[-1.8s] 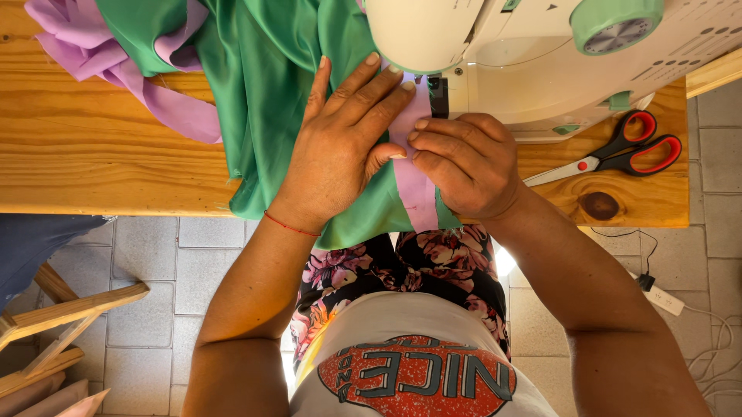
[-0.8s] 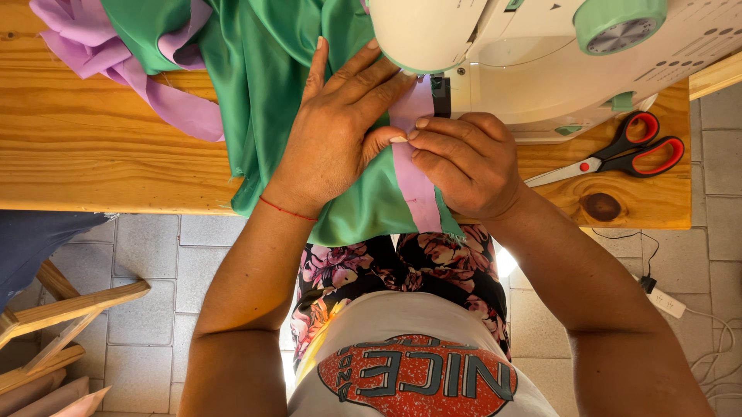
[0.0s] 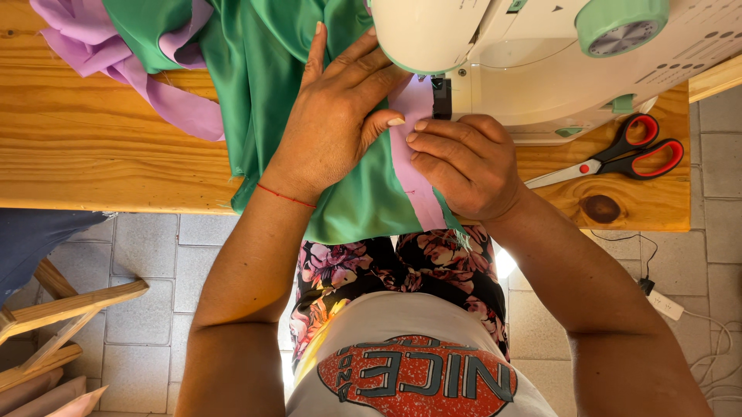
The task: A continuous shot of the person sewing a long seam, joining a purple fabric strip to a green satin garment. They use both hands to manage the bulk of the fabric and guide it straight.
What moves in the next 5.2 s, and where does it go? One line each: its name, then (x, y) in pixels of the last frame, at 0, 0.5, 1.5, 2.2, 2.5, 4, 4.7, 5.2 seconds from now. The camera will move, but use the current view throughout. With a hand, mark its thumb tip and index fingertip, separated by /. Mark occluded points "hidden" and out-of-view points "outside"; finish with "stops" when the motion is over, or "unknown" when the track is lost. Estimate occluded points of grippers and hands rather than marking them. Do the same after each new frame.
green satin garment: (269, 93) (319, 107) (299, 144) (303, 144) (298, 135) (286, 109) (289, 113) (296, 115)
left hand: (402, 119)/(410, 67) (323, 150)/(295, 100) (408, 192)/(430, 169) (422, 232)/(436, 217) (373, 206)/(415, 174) (401, 146)/(425, 124) (395, 168)/(416, 155) (409, 192)/(427, 178)
right hand: (414, 144)/(416, 159) (416, 150)/(416, 161) (447, 138)/(443, 142) (431, 152)/(426, 160) (422, 168)/(419, 171) (416, 167)/(413, 177) (445, 164)/(432, 180) (449, 165)/(438, 180)

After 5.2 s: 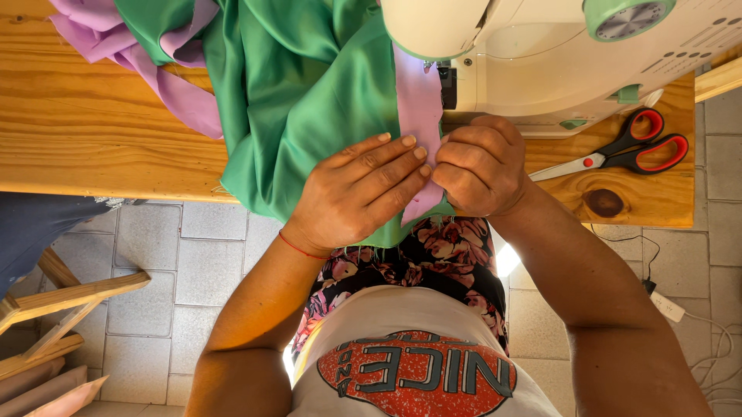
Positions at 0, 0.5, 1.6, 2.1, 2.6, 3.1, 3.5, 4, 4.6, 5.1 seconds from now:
green satin garment: (301, 102) (298, 101) (284, 93) (282, 91) (279, 90) (283, 88) (284, 89) (282, 85) (280, 85) (308, 112)
left hand: (413, 182)/(431, 168) (410, 193)/(424, 184) (386, 118)/(420, 88) (386, 112)/(420, 79) (384, 108)/(417, 77) (394, 110)/(423, 85) (393, 109)/(424, 81) (392, 106)/(422, 77) (388, 104)/(417, 72) (415, 173)/(436, 155)
right hand: (453, 156)/(441, 170) (429, 170)/(429, 169) (422, 152)/(423, 167) (423, 149)/(421, 163) (421, 147)/(420, 163) (421, 152)/(422, 164) (420, 153)/(421, 163) (419, 149)/(421, 163) (418, 152)/(421, 164) (443, 138)/(442, 143)

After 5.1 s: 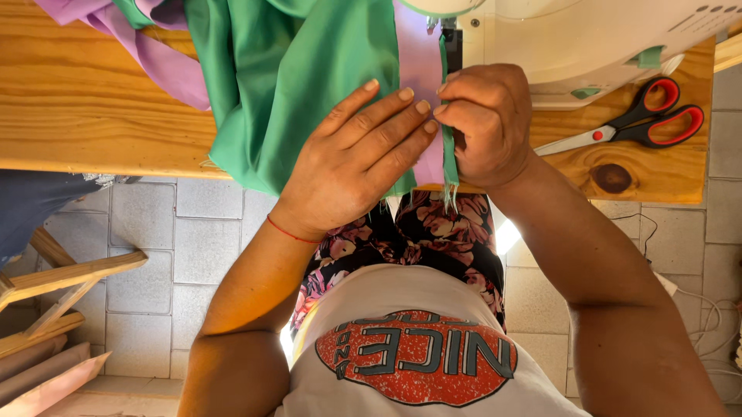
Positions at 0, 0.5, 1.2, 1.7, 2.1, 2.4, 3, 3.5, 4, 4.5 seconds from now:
green satin garment: (299, 75) (302, 90) (310, 94) (310, 101) (307, 100) (307, 99) (305, 95) (301, 92) (296, 78) (290, 63)
purple fabric strip: (421, 81) (419, 85) (422, 96) (420, 99) (422, 102) (421, 101) (418, 100) (416, 96) (418, 90) (415, 82)
left hand: (416, 144)/(438, 124) (435, 184)/(441, 138) (432, 193)/(430, 160) (415, 185)/(428, 166) (432, 187)/(441, 176) (429, 189)/(438, 178) (421, 194)/(431, 179) (422, 183)/(424, 176) (425, 174)/(432, 159) (426, 181)/(436, 169)
right hand: (446, 105)/(445, 111) (450, 113)/(447, 108) (459, 180)/(437, 130) (437, 183)/(420, 145) (422, 183)/(406, 149) (420, 189)/(404, 142) (428, 217)/(401, 175) (437, 202)/(418, 176) (443, 57)/(425, 42) (424, 106)/(414, 107)

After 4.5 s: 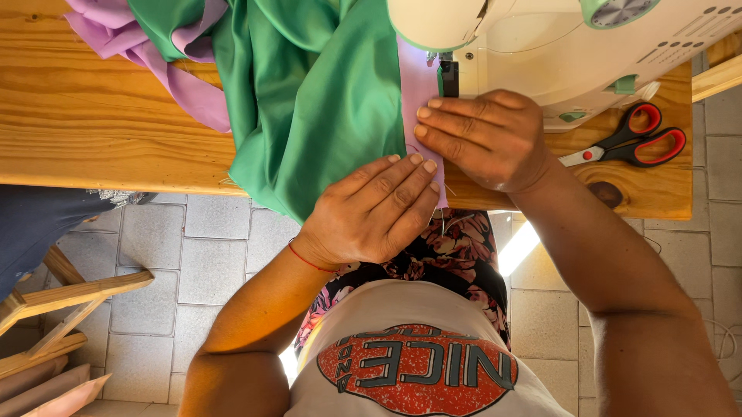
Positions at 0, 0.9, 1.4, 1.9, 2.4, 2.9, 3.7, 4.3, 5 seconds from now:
green satin garment: (307, 95) (295, 78) (293, 78) (291, 75) (292, 75) (290, 77) (288, 73) (287, 69) (339, 58)
left hand: (427, 198)/(437, 187) (428, 166)/(424, 78) (429, 164)/(425, 76) (428, 158)/(425, 72) (426, 170)/(427, 77) (426, 165)/(426, 75) (425, 152)/(425, 64) (425, 146)/(423, 58) (243, 59)/(250, 46)
right hand: (425, 131)/(416, 132) (422, 144)/(419, 142) (424, 143)/(419, 138) (422, 138)/(419, 132) (423, 131)/(418, 127) (422, 124)/(417, 121) (427, 113)/(422, 110) (429, 107)/(421, 108) (416, 103)/(417, 114)

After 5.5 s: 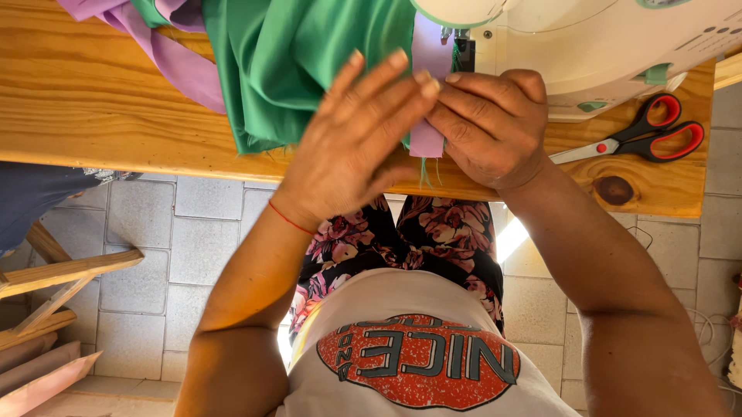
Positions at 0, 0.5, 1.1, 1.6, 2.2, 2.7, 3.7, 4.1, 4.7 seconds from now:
green satin garment: (296, 64) (311, 53) (303, 34) (301, 31) (299, 31) (301, 26) stops
purple fabric strip: (430, 81) (430, 79) (434, 83) (433, 81) (432, 80) (436, 73) (436, 70) (439, 60) (440, 57)
left hand: (407, 145)/(427, 83) (420, 145)/(432, 136) (413, 87)/(440, 63) (406, 83)/(440, 57) (387, 95)/(439, 50) (413, 95)/(440, 67) (413, 83)/(441, 54) (417, 99)/(439, 73) (415, 91)/(439, 60)
right hand: (436, 101)/(427, 104) (433, 118)/(425, 119) (443, 118)/(428, 117) (442, 112)/(430, 112) (441, 101)/(431, 104) (436, 100)/(431, 102) (438, 95)/(435, 100) (432, 95)/(434, 98) (437, 88)/(437, 97)

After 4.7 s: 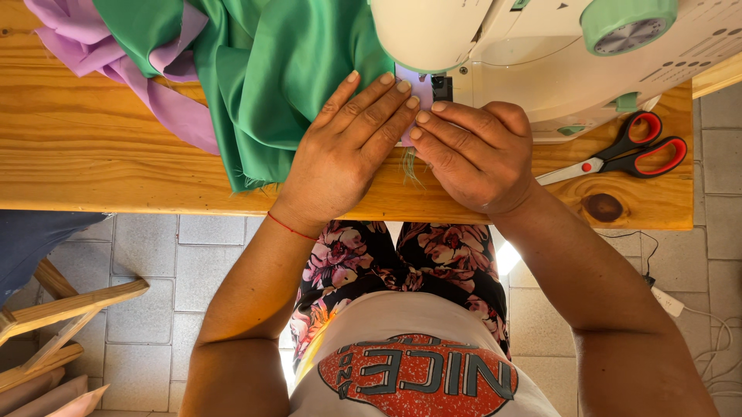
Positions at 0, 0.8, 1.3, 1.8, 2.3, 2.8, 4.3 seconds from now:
green satin garment: (283, 75) (282, 71) (283, 71) (281, 70) (279, 69) (274, 68) (266, 64)
left hand: (395, 131)/(416, 101) (408, 136)/(422, 104) (403, 129)/(418, 98) (404, 126)/(419, 92) (397, 124)/(415, 92) (386, 123)/(409, 93) (399, 173)/(410, 91)
right hand: (415, 128)/(417, 135) (416, 132)/(415, 130) (422, 127)/(418, 131) (427, 141)/(419, 131) (432, 141)/(425, 119) (428, 139)/(422, 122) (421, 136)/(418, 118)

